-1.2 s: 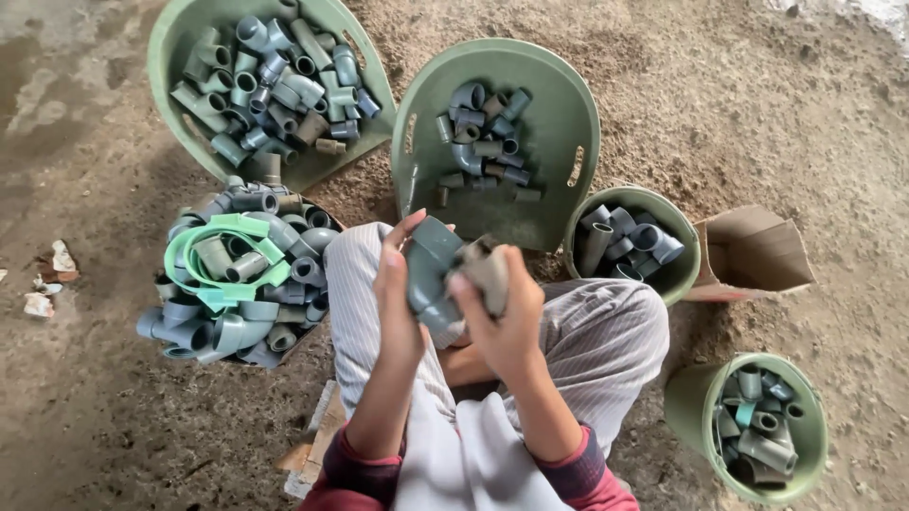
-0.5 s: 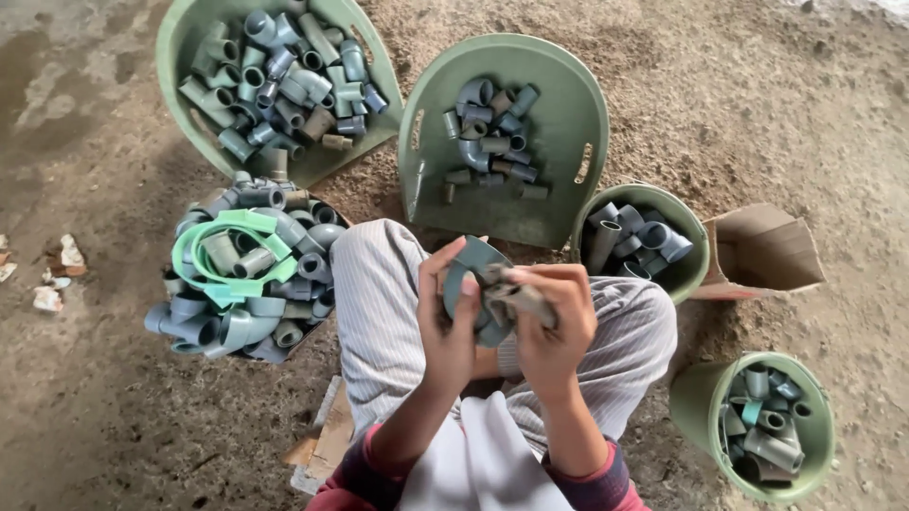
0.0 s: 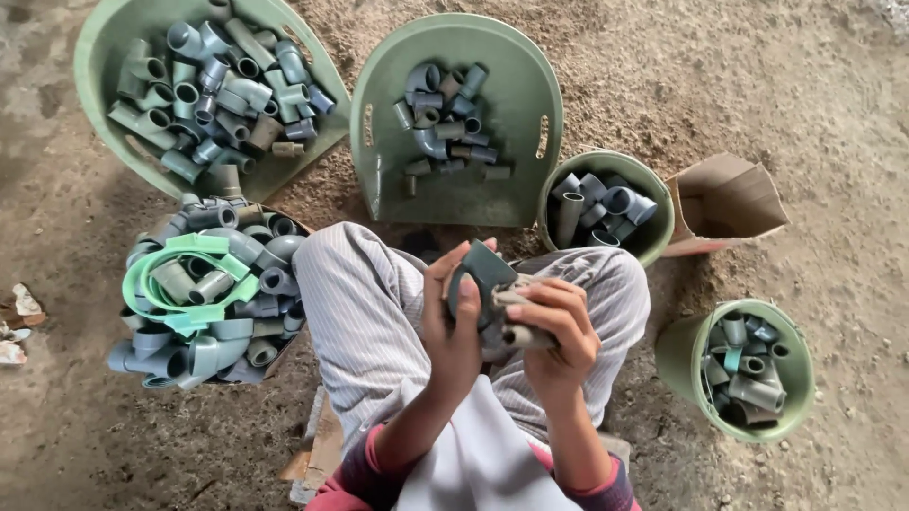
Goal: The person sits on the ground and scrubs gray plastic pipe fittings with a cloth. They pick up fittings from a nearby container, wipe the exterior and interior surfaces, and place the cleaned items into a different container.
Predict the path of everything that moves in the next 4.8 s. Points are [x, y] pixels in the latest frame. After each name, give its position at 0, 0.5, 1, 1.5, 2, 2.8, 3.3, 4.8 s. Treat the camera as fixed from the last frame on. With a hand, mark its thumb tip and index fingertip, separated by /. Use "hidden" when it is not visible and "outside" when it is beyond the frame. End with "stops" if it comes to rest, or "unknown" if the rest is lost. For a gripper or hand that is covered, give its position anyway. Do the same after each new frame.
gray-brown scrubbing cloth: [517, 324] [493, 319] [504, 339] [517, 318] [514, 305] [502, 335] [508, 315] [621, 197]
large blue-gray pipe elbow: [480, 284] [460, 283] [460, 297] [455, 309] [473, 338] [456, 295] [458, 322] hidden
left hand: [467, 281]/[467, 247] [457, 283]/[463, 254] [427, 291]/[446, 250] [408, 292]/[455, 256] [447, 323]/[484, 296] [441, 295]/[442, 253] [436, 313]/[450, 266] [514, 228]/[513, 217]
right hand: [502, 330]/[508, 309] [483, 360]/[484, 336] [486, 358]/[492, 319] [538, 321]/[530, 304] [519, 304]/[508, 334] [492, 346]/[504, 314] [505, 317]/[501, 335] [612, 217]/[630, 183]

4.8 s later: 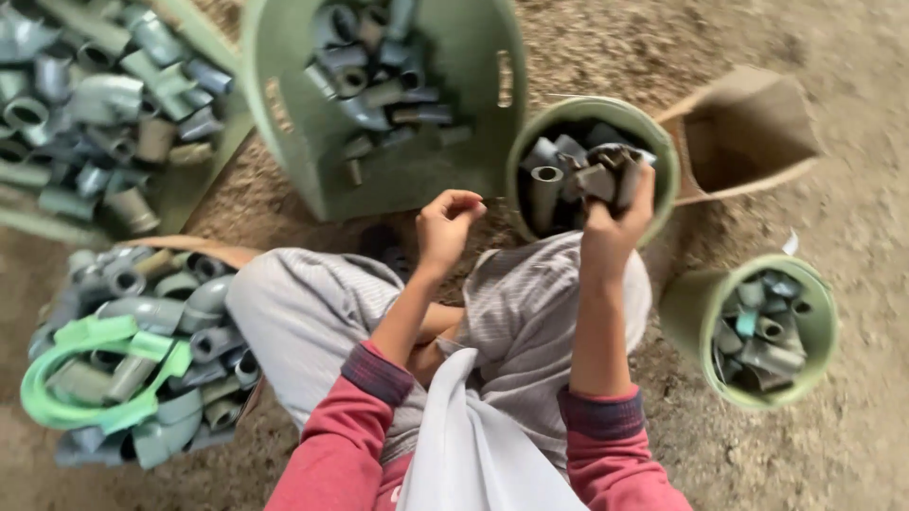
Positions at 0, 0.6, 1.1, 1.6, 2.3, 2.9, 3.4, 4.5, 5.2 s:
gray-brown scrubbing cloth: [606, 176] [376, 150] [384, 225] [422, 399] [461, 374] [474, 392] [446, 499] [453, 479] [475, 435]
small gray-green pipe coupling: [357, 146] [358, 151] [326, 196] [394, 352] [387, 494] [386, 503] [394, 469] outside [381, 478]
left hand: [482, 209]/[478, 198] [357, 158]/[352, 148] [327, 206]/[313, 175] [418, 348]/[404, 317] [342, 505]/[409, 382] [362, 510]/[421, 397] [373, 431]/[425, 360] [366, 476]/[387, 379] [377, 447]/[375, 372]
right hand: [596, 201]/[617, 157] [358, 163]/[369, 144] [369, 233]/[363, 204] [409, 410]/[404, 357] [463, 376]/[451, 368] [458, 386]/[458, 389] outside/[428, 474] [446, 510]/[436, 453] [481, 408]/[445, 392]

